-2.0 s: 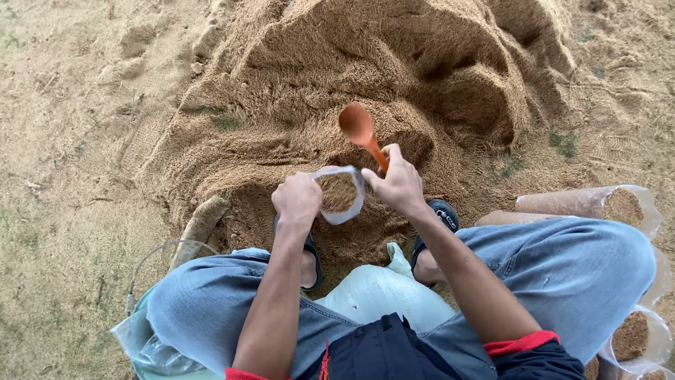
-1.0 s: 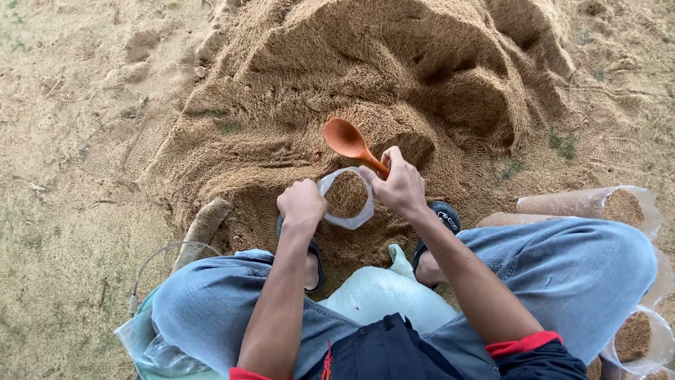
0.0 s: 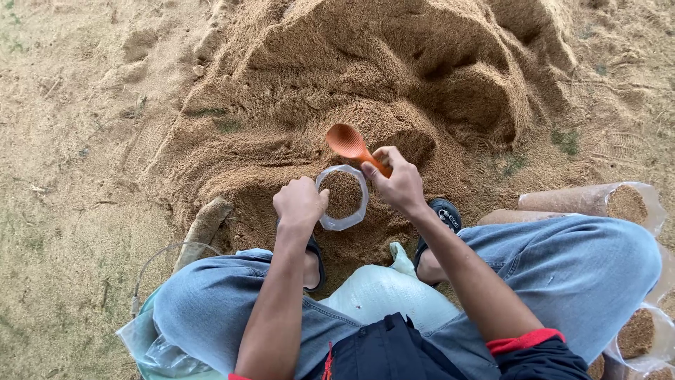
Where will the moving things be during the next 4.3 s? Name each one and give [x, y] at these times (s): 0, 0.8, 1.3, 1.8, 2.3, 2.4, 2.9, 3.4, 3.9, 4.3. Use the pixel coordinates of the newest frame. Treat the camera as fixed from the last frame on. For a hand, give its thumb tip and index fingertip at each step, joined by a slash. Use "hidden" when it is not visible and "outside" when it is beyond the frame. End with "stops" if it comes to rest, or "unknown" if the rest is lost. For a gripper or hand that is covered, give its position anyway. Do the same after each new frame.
orange plastic rice paddle: [356, 150] [426, 176] [394, 184] [395, 163] [411, 150] [410, 167] [391, 208] [385, 155] [366, 169] [420, 173]
left hand: [327, 193]/[310, 195] [296, 135]/[305, 112] [317, 135]/[306, 131] [305, 155]/[310, 158] [313, 170]/[316, 168] [316, 174]/[319, 171] [318, 168]/[313, 170] [319, 165]/[314, 165] [315, 164]/[314, 166] [347, 207]/[347, 210]
right hand: [361, 165]/[372, 159] [432, 191]/[432, 190] [400, 193]/[399, 197] [406, 168]/[407, 177] [415, 172]/[412, 167] [416, 187]/[414, 181] [395, 217]/[393, 216] [394, 166]/[392, 172] [384, 174]/[380, 167] [423, 194]/[424, 189]

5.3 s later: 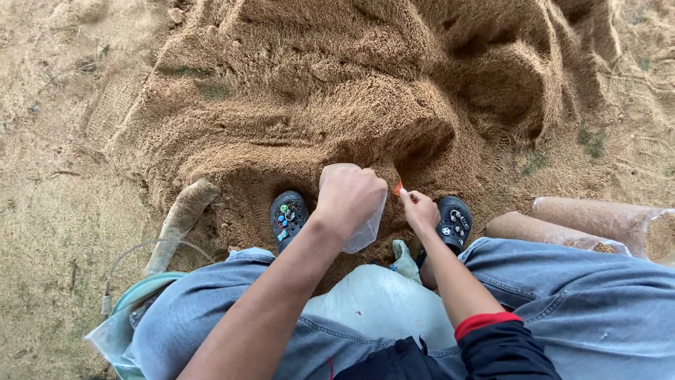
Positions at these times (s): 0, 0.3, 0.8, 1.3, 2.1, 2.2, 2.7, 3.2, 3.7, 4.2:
orange plastic rice paddle: [399, 187] [408, 172] [415, 184] [397, 174] [400, 180] [407, 180] [410, 169] [395, 192] [424, 151] [399, 179]
clear plastic bag of sawdust: [359, 213] [360, 220] [355, 212] [352, 214] [350, 211] [351, 212] [348, 213] [347, 220] [350, 212] [346, 213]
left hand: [369, 184]/[368, 196] [369, 173]/[368, 182] [331, 178]/[331, 178] [332, 180]/[332, 178] [322, 183]/[321, 185] [327, 181]/[324, 183] [318, 173]/[321, 174] [324, 169]/[326, 170] [319, 174]/[320, 175] [319, 175]/[316, 179]
right hand: [400, 191]/[401, 199] [413, 177]/[416, 190] [424, 184]/[433, 204] [419, 186]/[415, 176] [408, 197]/[404, 192] [410, 197]/[408, 194] [415, 178]/[415, 187] [410, 198]/[416, 213] [435, 172]/[432, 163] [410, 207]/[406, 189]

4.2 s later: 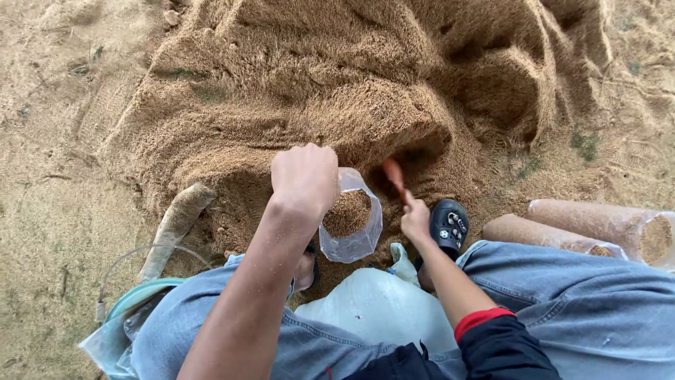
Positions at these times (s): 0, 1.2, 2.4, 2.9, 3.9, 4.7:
orange plastic rice paddle: [398, 180] [410, 170] [443, 158] [411, 179] [399, 197] [431, 174]
left hand: [322, 176]/[318, 180] [330, 169]/[330, 171] [333, 174]/[334, 178] [340, 176]/[339, 179] [336, 170]/[338, 172] [336, 171]/[333, 173]
right hand: [409, 209]/[404, 191] [424, 182]/[427, 195] [439, 185]/[443, 170] [416, 198]/[414, 192] [413, 199]/[420, 215] [432, 192]/[432, 187]

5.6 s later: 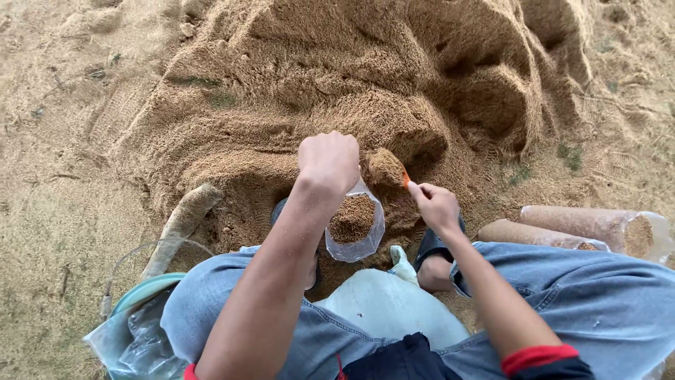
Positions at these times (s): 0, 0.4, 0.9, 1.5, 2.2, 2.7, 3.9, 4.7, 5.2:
orange plastic rice paddle: [404, 177] [402, 197] [370, 209] [371, 192] [362, 209] [363, 209] [375, 199] [435, 169] [402, 185]
clear plastic bag of sawdust: [353, 220] [352, 225] [347, 224] [353, 227] [357, 252] [351, 242] [362, 245] stops
left hand: [345, 165]/[343, 168] [341, 167]/[342, 170] [330, 235]/[313, 234] [321, 226]/[315, 233] [331, 253]/[319, 256] [320, 241]/[309, 244] [345, 234]/[327, 246] [347, 178]/[354, 165] [351, 179]/[347, 164]
right hand: [409, 184]/[410, 198] [414, 209]/[415, 220] [365, 234]/[383, 228] [384, 216]/[392, 226] [380, 235]/[391, 243] [378, 235]/[388, 239] [379, 220]/[387, 234] [433, 187]/[435, 177] [411, 202]/[407, 205]

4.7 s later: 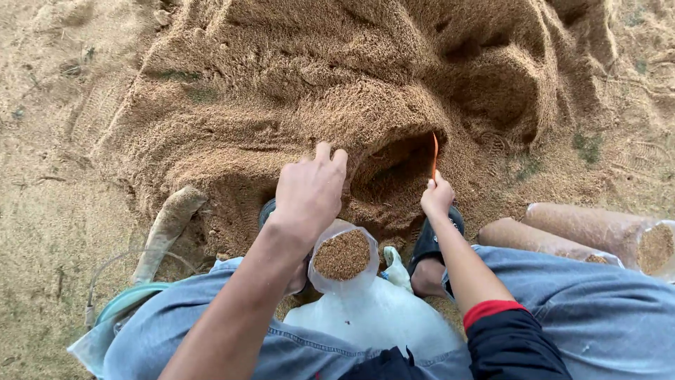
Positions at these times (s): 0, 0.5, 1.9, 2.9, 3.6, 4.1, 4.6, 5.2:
orange plastic rice paddle: [436, 160] [399, 179] [404, 164] [378, 201] [376, 214] [406, 161] [404, 163] [379, 194]
left hand: [325, 185]/[334, 170] [331, 185]/[327, 167] [314, 180]/[317, 179] [317, 183]/[319, 176] [316, 176]/[318, 177] [313, 181]/[310, 182] [308, 185]/[308, 179] [313, 187]/[314, 182]
right hand: [432, 181]/[435, 170] [409, 197]/[404, 199] [422, 189]/[416, 174] [382, 208]/[382, 212] [388, 213]/[398, 224] [426, 186]/[417, 170] [409, 195]/[409, 178] [389, 205]/[384, 206]

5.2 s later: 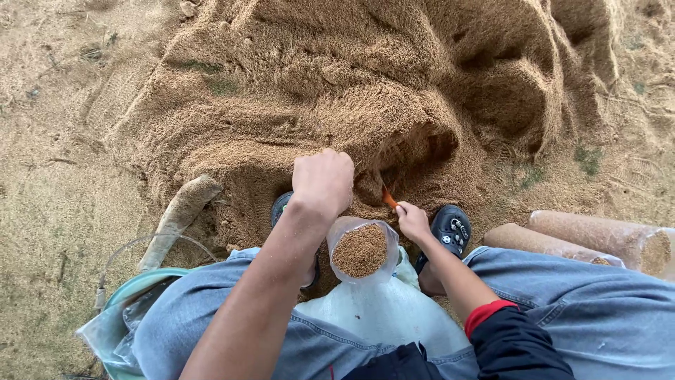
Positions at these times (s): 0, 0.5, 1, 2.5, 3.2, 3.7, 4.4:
orange plastic rice paddle: [387, 196] [404, 175] [397, 209] [398, 179] [394, 217] [448, 157] [403, 187]
right hand: [397, 207]/[392, 208] [420, 179]/[423, 198] [421, 212]/[420, 209] [414, 188]/[410, 196] [423, 220]/[416, 210] [452, 184]/[456, 170] [415, 203]/[409, 203]

